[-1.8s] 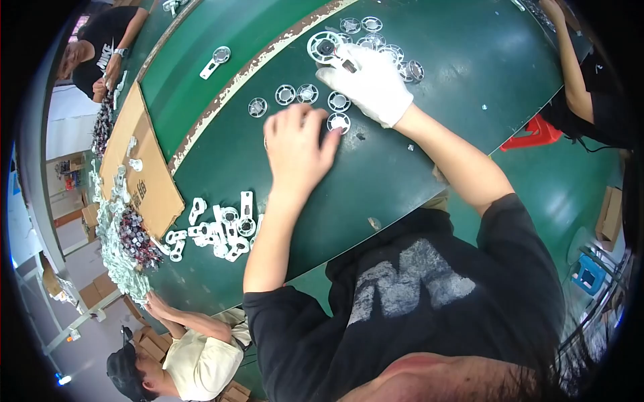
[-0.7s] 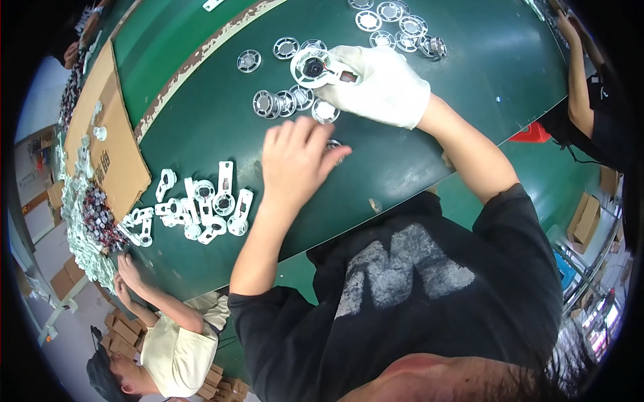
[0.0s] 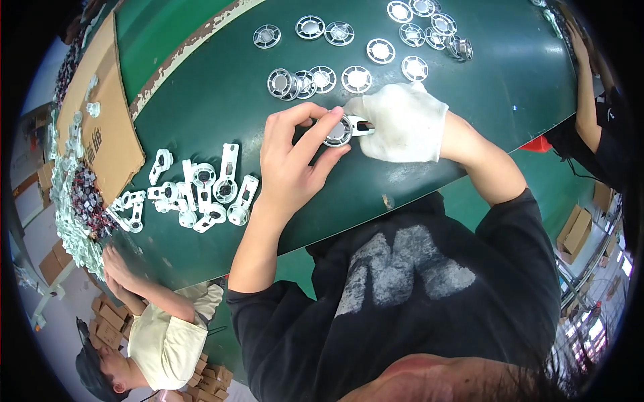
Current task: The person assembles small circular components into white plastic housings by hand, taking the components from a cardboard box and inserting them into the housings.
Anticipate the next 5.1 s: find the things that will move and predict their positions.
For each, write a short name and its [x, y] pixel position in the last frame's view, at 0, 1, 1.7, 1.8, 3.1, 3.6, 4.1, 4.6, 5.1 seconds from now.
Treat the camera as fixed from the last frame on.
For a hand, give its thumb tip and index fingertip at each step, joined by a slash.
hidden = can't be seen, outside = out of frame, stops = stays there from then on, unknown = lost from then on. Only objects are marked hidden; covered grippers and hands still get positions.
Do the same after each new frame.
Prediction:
white plastic fan housing: [350, 127] [339, 125] [171, 25] [167, 20] [167, 20] [167, 20] [167, 20] hidden hidden
white plastic fan housing: [227, 173] [227, 173] [227, 173] [227, 173] [354, 73] [343, 126] [347, 124] [342, 131] [347, 124]
round chrome spoked cover: [336, 131] [325, 133] [168, 38] [179, 16] [179, 16] [179, 16] [179, 16] hidden hidden
round chrome spoked cover: [281, 82] [281, 82] [281, 82] [281, 82] [270, 88] [325, 127] [336, 124] [326, 126] [333, 123]
left hand: [336, 145]/[337, 109] [331, 154]/[322, 101] [167, 63]/[171, 57] [176, 68]/[178, 62] [293, 95]/[267, 70] [361, 142]/[319, 101] [345, 143]/[339, 104] [356, 154]/[329, 108] [352, 148]/[334, 102]
right hand: [371, 132]/[358, 122] [318, 150]/[334, 143] [325, 132]/[309, 103] [327, 132]/[309, 104] [351, 81]/[349, 63] [349, 135]/[337, 115] [355, 133]/[340, 111] [352, 142]/[346, 122] [349, 139]/[348, 116]

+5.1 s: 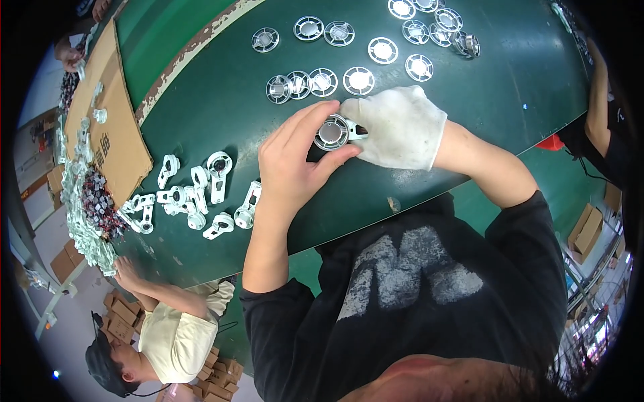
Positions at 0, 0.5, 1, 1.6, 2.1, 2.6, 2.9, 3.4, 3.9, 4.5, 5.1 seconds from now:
white plastic fan housing: [347, 131] [341, 138] [342, 140] [253, 90] [164, 21] stops
white plastic fan housing: [218, 176] [218, 176] [218, 176] [218, 176] [219, 175] [309, 119] [315, 91] [323, 113] [328, 122] [325, 121] [332, 125]
round chrome spoked cover: [331, 132] [324, 145] [331, 146] [225, 99] [167, 13] stops
round chrome spoked cover: [279, 89] [279, 89] [279, 89] [279, 89] [279, 89] [279, 89] [274, 93] [290, 120] [311, 125] [307, 124] [307, 134]
left hand: [356, 151]/[336, 106] [354, 164]/[338, 112] [346, 151]/[338, 113] [217, 76]/[234, 75] [223, 152]/[210, 140] [308, 119]/[288, 95] [283, 109]/[269, 80] [278, 115]/[280, 97] [335, 136]/[304, 100] [331, 134]/[298, 99] [319, 149]/[299, 114]
right hand: [353, 142]/[352, 118] [343, 146]/[356, 152] [327, 157]/[343, 139] [335, 119]/[325, 84] [335, 138]/[325, 119] [332, 129]/[313, 88] [348, 107]/[330, 86] [346, 114]/[330, 114] [355, 120]/[334, 125] [353, 122]/[328, 125] [332, 150]/[333, 134]

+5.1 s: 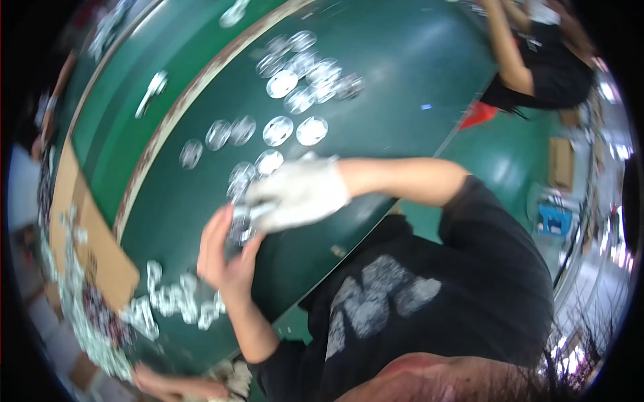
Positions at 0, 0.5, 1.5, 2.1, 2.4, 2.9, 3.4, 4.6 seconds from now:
white plastic fan housing: [252, 214] [262, 231] [172, 64] hidden hidden hidden hidden hidden
white plastic fan housing: [220, 296] [220, 296] [220, 296] [242, 256] [241, 201] [241, 159] [251, 200] [256, 200]
round chrome spoked cover: [240, 225] [255, 234] [181, 55] hidden hidden hidden hidden hidden
round chrome spoked cover: [238, 187] [238, 187] [238, 187] [238, 187] [241, 188] [244, 190] [236, 220] [252, 229]
left hand: [258, 230]/[230, 210] [266, 242]/[248, 201] [173, 201]/[171, 203] [256, 253]/[238, 236] [267, 214]/[256, 204] [258, 195]/[234, 179] [260, 234]/[221, 214] [273, 226]/[241, 211]
right hand: [263, 230]/[266, 213] [257, 249]/[263, 233] [261, 222]/[249, 206] [246, 223]/[265, 241] [243, 192]/[224, 187] [246, 171]/[237, 148] [262, 193]/[244, 181] [266, 206]/[264, 185]

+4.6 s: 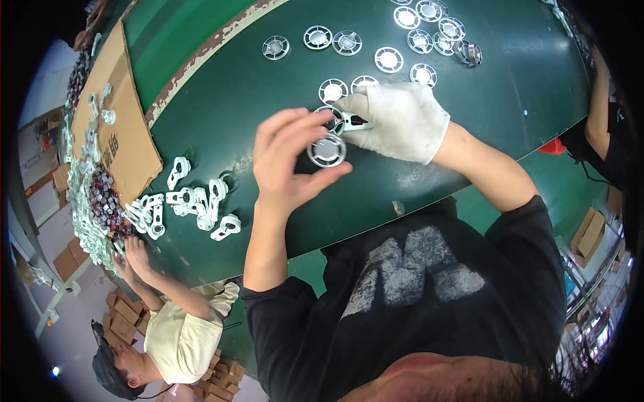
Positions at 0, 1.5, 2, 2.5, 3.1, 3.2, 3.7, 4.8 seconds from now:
white plastic fan housing: [344, 121] [345, 130] [340, 131] [340, 133] [359, 142] [348, 140] [335, 124] hidden
white plastic fan housing: [178, 172] [178, 172] [178, 172] [178, 172] [178, 172] [178, 172] [178, 172] [187, 160]
round chrome spoked cover: [326, 150] [327, 132] [323, 132] [322, 136] [333, 147] [335, 149] [324, 130] hidden
left hand: [348, 156]/[323, 126] [353, 145]/[323, 107] [348, 144]/[328, 106] [349, 148]/[326, 109] [351, 153]/[351, 123] [357, 160]/[338, 111] [334, 125]/[341, 108] [186, 151]/[186, 144]
right hand: [346, 132]/[350, 110] [349, 139]/[346, 118] [348, 139]/[342, 117] [345, 139]/[345, 119] [341, 161]/[348, 150] [335, 161]/[340, 150] [328, 144]/[341, 132] [341, 155]/[333, 139]

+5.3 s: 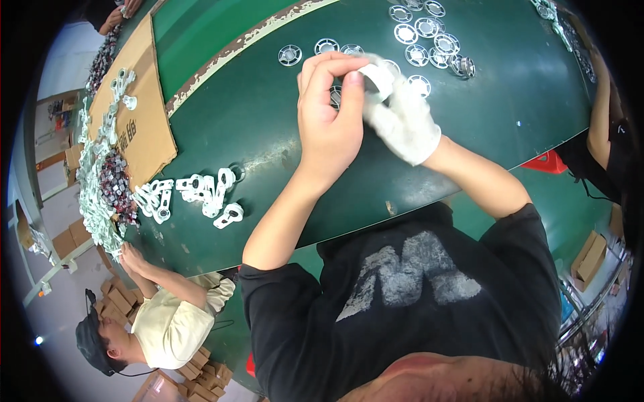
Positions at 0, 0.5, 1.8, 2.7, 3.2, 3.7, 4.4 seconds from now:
white plastic fan housing: [376, 81] [382, 67] [358, 116] [359, 117] [232, 23] hidden hidden
white plastic fan housing: [223, 187] [223, 187] [223, 187] [223, 187] [223, 187] [225, 179] [403, 40]
round chrome spoked cover: [337, 96] [335, 99] [348, 125] [337, 127] [219, 35] hidden hidden
left hand: [349, 75]/[356, 67] [344, 111]/[343, 84] [363, 146]/[353, 106] [337, 127]/[347, 104] [200, 50]/[211, 47] [237, 175]/[226, 161] [374, 114]/[370, 92]
right hand: [352, 99]/[348, 64] [365, 83]/[361, 55] [356, 129]/[367, 135] [341, 151]/[344, 140] [342, 133]/[333, 120] [344, 149]/[337, 139] [378, 57]/[382, 46]

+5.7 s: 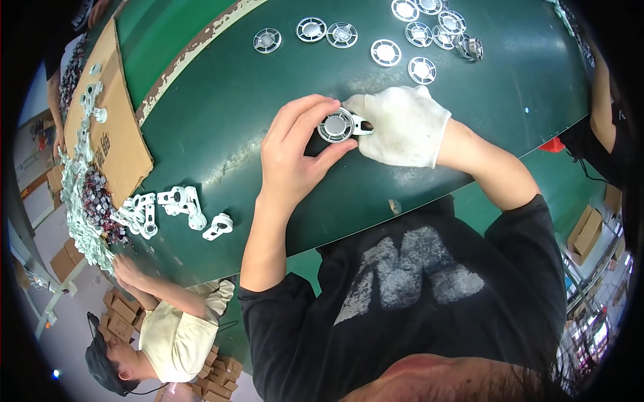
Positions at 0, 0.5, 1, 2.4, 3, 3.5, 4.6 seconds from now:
white plastic fan housing: [352, 125] [354, 126] [355, 129] [169, 6] stops
white plastic fan housing: [218, 226] [218, 226] [218, 226] [218, 226] [257, 194] [333, 90] [349, 63]
round chrome spoked cover: [336, 125] [337, 128] [338, 137] outside stops
round chrome spoked cover: [267, 41] [267, 41] [267, 41] [267, 41] [267, 41] [267, 41] [283, 69]
left hand: [350, 141]/[339, 102] [353, 140]/[339, 104] [347, 144]/[342, 110] [211, 125]/[205, 114] [257, 167]/[241, 178] [280, 61]/[282, 69] [299, 71]/[282, 53]
right hand: [365, 134]/[356, 114] [365, 133]/[359, 117] [349, 147]/[356, 139] [335, 139]/[319, 103] [341, 149]/[321, 117] [343, 100]/[329, 75] [358, 75]/[345, 46]

